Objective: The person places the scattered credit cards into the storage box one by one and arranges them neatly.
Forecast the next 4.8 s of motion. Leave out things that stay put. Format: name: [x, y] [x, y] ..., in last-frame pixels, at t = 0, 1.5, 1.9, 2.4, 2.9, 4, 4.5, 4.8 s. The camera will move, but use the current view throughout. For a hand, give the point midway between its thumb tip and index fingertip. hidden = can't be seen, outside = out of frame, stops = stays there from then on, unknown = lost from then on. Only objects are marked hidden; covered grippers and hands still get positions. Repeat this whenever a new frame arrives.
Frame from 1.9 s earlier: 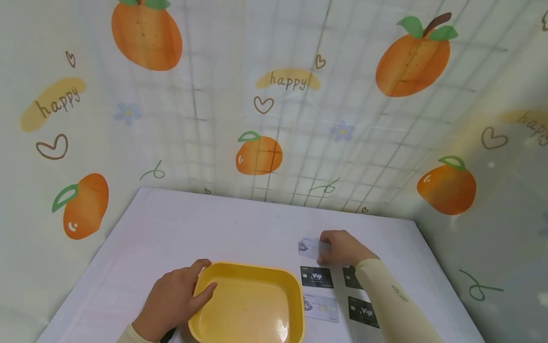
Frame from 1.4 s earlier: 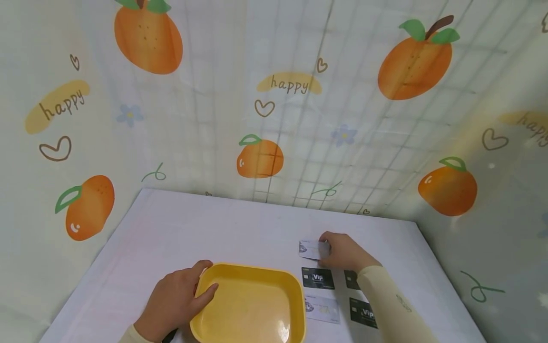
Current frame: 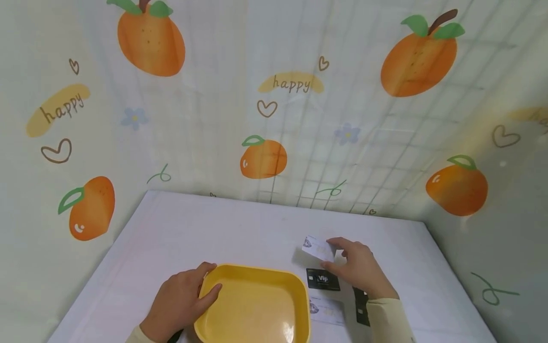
pale lavender card: [319, 249] [275, 264] [261, 275] [243, 283] [245, 288] [241, 290] stops
right hand: [338, 249] [298, 263] [284, 273] [269, 280] [267, 284] [263, 288] stops

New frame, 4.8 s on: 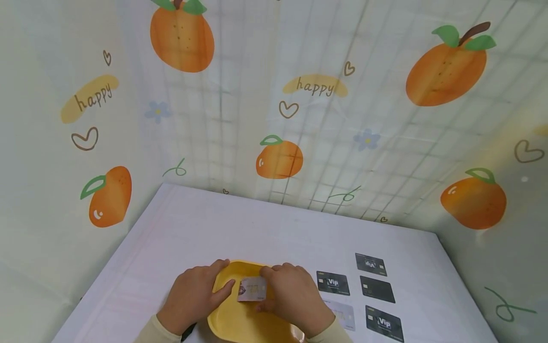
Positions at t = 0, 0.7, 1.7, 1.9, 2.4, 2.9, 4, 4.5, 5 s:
black VIP card: [332, 283] [332, 283] [332, 283] [332, 283] [332, 283] [332, 283] [342, 287] stops
right hand: [277, 287] [278, 287] [325, 262] [341, 259] [354, 265] [359, 275] [358, 282] stops

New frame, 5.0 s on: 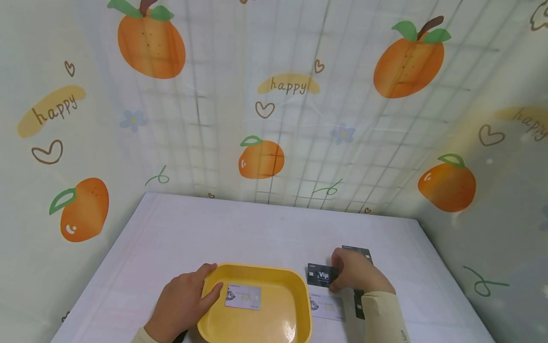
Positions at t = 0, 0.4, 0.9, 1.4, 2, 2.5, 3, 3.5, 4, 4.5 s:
black VIP card: [323, 275] [322, 275] [322, 274] [321, 270] [319, 260] [318, 252] [314, 251] [309, 255] [293, 267] [283, 275]
right hand: [345, 274] [343, 273] [342, 273] [341, 270] [339, 262] [337, 254] [335, 253] [331, 258] [315, 267] [305, 272]

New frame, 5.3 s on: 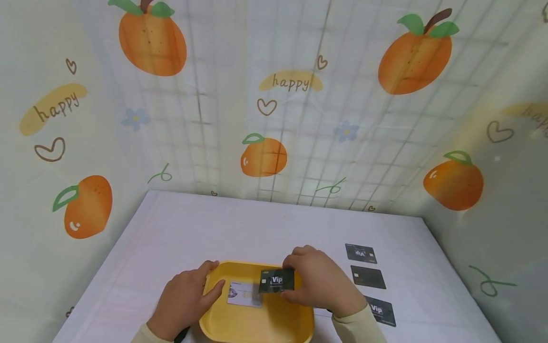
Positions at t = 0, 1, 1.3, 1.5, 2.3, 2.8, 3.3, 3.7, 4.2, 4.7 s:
black VIP card: [277, 280] [275, 289] [276, 291] [275, 292] [270, 297] stops
right hand: [300, 279] [298, 285] [298, 287] [298, 288] [296, 288] [311, 276] [348, 297] [352, 308] stops

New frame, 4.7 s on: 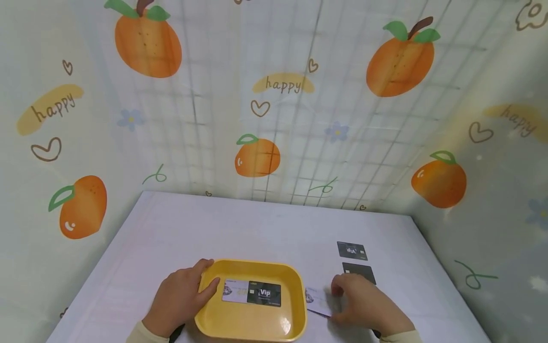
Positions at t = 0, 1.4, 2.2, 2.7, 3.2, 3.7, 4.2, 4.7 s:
pale lavender card: [321, 301] [267, 272] [227, 313] stops
right hand: [346, 301] [294, 267] [252, 304] [249, 306] [256, 303] [288, 285] [341, 290] [385, 311]

